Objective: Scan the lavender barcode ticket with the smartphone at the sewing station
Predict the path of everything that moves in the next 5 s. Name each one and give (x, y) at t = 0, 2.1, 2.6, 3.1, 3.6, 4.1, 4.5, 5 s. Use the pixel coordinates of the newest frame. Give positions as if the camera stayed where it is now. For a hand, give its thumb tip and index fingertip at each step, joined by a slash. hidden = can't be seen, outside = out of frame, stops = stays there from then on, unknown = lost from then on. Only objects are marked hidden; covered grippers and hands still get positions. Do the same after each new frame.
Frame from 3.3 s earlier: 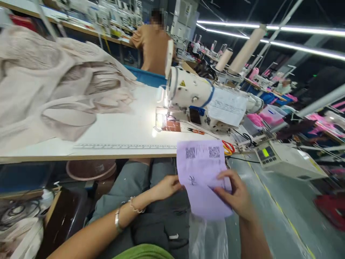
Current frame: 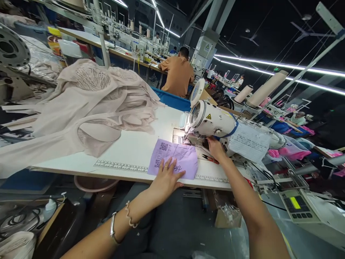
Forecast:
lavender barcode ticket: (174, 159) (186, 166) stops

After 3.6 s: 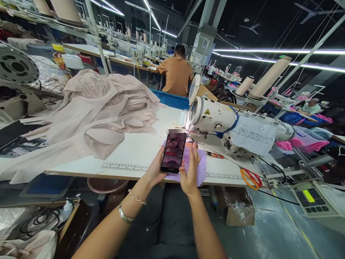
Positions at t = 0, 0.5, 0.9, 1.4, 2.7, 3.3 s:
black smartphone: (174, 152) (174, 152) (173, 152) (174, 153) (165, 175) (164, 186)
left hand: (165, 146)/(180, 149) (166, 147)/(180, 148) (165, 147)/(179, 148) (166, 148)/(181, 149) (153, 167)/(175, 173) (153, 174)/(176, 182)
right hand: (181, 168)/(191, 147) (176, 164)/(190, 147) (177, 170)/(179, 151) (176, 173)/(174, 154) (177, 164)/(175, 152) (176, 163)/(175, 151)

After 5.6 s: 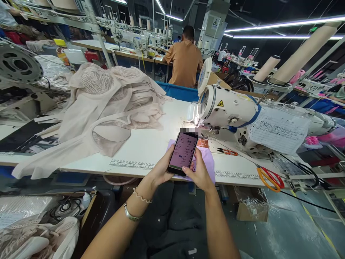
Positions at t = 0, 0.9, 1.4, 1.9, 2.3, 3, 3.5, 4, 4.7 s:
right hand: (181, 165)/(187, 146) (188, 158)/(189, 148) (190, 157)/(192, 146) (185, 162)/(199, 141) (188, 167)/(193, 144) (190, 168)/(203, 141) (190, 168)/(204, 141) (195, 164)/(203, 140) (195, 163)/(202, 140)

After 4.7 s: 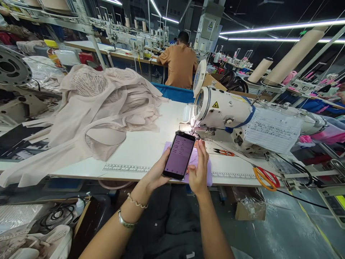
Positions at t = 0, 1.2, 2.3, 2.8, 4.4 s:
lavender barcode ticket: (192, 163) (192, 163) (192, 163) (192, 163) (184, 164)
black smartphone: (180, 155) (179, 155) (179, 154) (179, 154) (221, 131)
left hand: (171, 147)/(185, 150) (172, 147)/(186, 150) (170, 147)/(185, 151) (170, 148)/(185, 150) (193, 180)/(196, 169)
right hand: (191, 166)/(198, 142) (188, 170)/(202, 147) (179, 165)/(197, 147) (182, 175)/(181, 150) (215, 134)/(229, 129)

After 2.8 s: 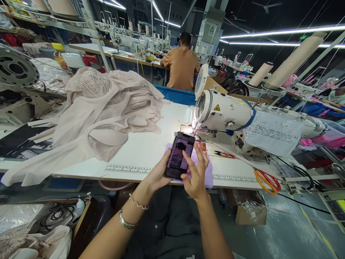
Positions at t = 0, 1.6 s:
black smartphone: (180, 155) (222, 133)
left hand: (171, 149)/(186, 152) (194, 182)/(197, 171)
right hand: (184, 176)/(182, 151) (216, 136)/(230, 132)

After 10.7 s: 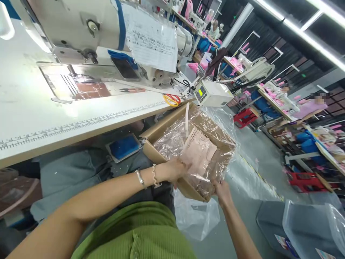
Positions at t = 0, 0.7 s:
plastic-lined cardboard box of fabric pieces: (190, 151) (193, 164)
left hand: (181, 177)/(188, 168) (161, 174)/(157, 181)
right hand: (212, 180)/(210, 183) (217, 170)/(224, 164)

